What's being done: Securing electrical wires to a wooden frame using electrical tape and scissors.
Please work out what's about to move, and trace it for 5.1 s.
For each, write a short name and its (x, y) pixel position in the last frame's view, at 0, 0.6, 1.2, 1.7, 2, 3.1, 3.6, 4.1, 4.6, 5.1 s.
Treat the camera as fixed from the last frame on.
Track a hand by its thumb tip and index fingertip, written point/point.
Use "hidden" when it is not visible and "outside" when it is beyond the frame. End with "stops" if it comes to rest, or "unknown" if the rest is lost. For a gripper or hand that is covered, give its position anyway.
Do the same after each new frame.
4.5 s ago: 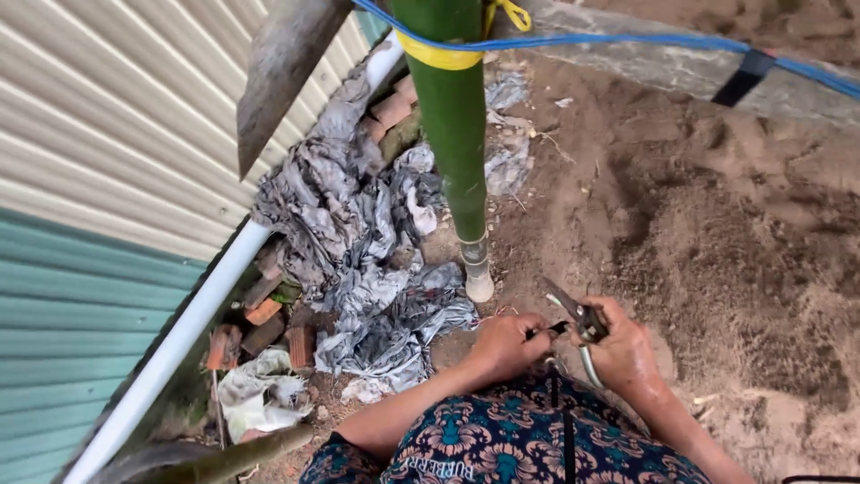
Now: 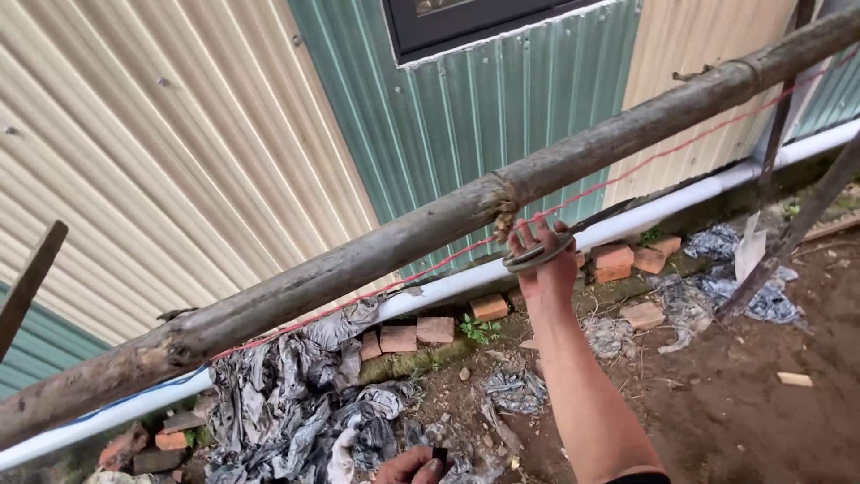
gray-handled scissors: (558, 241) (616, 218) (583, 171) (604, 255) (637, 288) (726, 269) (634, 144) (561, 118) (507, 80) (497, 128)
black electrical tape roll: (438, 457) (449, 456) (494, 437) (524, 315) (571, 299) (619, 288) (583, 274) (541, 257) (535, 229) hidden
red twisted electrical wire: (529, 222) (527, 222) (517, 184) (526, 187) stops
left hand: (440, 459)/(452, 461) (452, 458)/(466, 461) (496, 446)/(507, 443) (524, 324)/(531, 334) (559, 307)/(577, 318) (647, 302)/(618, 249) (596, 301)/(557, 245) (548, 279)/(522, 238) (538, 243)/(541, 241) (527, 234)/(521, 210)
right hand: (536, 230)/(555, 225) (577, 200)/(609, 189) (549, 174)/(577, 161) (562, 283)/(571, 246) (583, 317)/(593, 271) (688, 270)/(721, 236) (602, 146)/(622, 121) (534, 124)/(553, 100) (508, 113)/(508, 83) (504, 152)/(487, 141)

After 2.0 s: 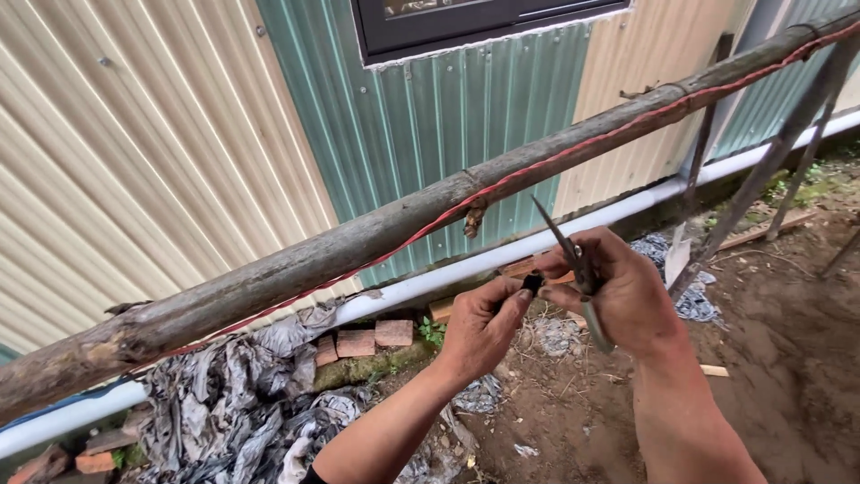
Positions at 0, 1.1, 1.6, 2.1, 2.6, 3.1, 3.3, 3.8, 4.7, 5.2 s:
gray-handled scissors: (583, 273) (651, 257) (581, 151) (522, 126) (475, 90) (463, 133) (457, 139) (457, 145) (458, 146) (483, 86)
black electrical tape roll: (529, 284) (567, 277) (538, 263) (502, 250) (496, 226) hidden hidden hidden hidden (462, 141)
left hand: (519, 290)/(534, 300) (590, 289)/(567, 244) (549, 288)/(517, 238) (508, 270)/(485, 233) (499, 238)/(501, 237) (488, 232)/(484, 209) (474, 253)/(484, 223) (490, 216)/(491, 201) (484, 222)/(483, 225) (462, 159)/(439, 130)
right hand: (539, 300)/(548, 259) (623, 258)/(647, 230) (556, 152)/(571, 131) (499, 130)/(515, 110) (475, 120)/(476, 93) (470, 155)/(455, 145) (469, 161)/(460, 148) (467, 169)/(458, 151) (463, 163)/(440, 157) (476, 109)/(468, 97)

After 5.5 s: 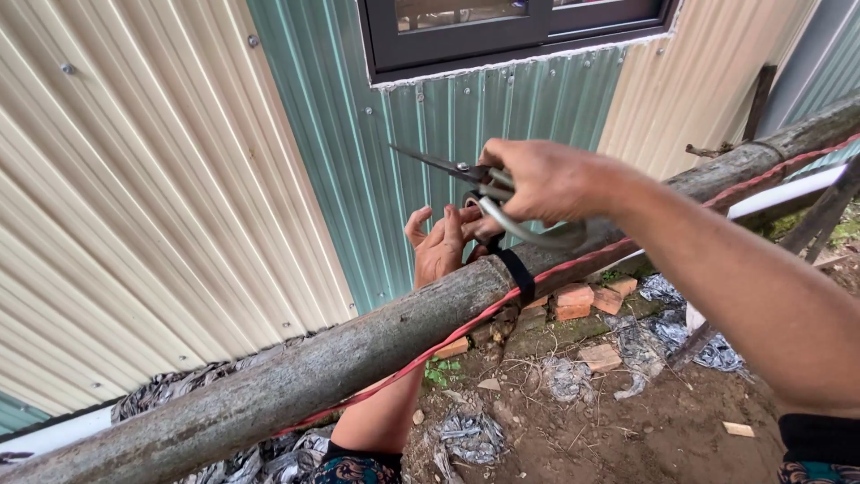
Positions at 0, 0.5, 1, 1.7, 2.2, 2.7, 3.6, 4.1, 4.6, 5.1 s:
gray-handled scissors: (489, 181) (487, 147) (500, 136) (611, 312) (606, 400) (645, 407) (643, 323) (631, 321) (626, 323) (746, 309)
black electrical tape roll: (481, 218) (478, 195) (503, 203) (572, 350) (558, 387) (542, 386) (554, 378) (564, 386) (559, 388) (575, 455)
left hand: (485, 238)/(451, 201) (474, 244)/(430, 199) (479, 294)/(457, 213) (496, 336)/(507, 336) (538, 395)/(536, 363) (535, 367)/(542, 350) (533, 359)/(522, 346) (551, 371)/(567, 366) (554, 370)/(562, 366) (576, 442)/(584, 433)
right hand: (477, 234)/(484, 189) (464, 199)/(475, 149) (485, 199)/(488, 142) (564, 355)/(596, 312) (554, 422)/(594, 370) (650, 381)/(614, 377) (689, 396)/(619, 284) (674, 392)/(605, 289) (670, 386)/(604, 309) (732, 362)/(720, 272)

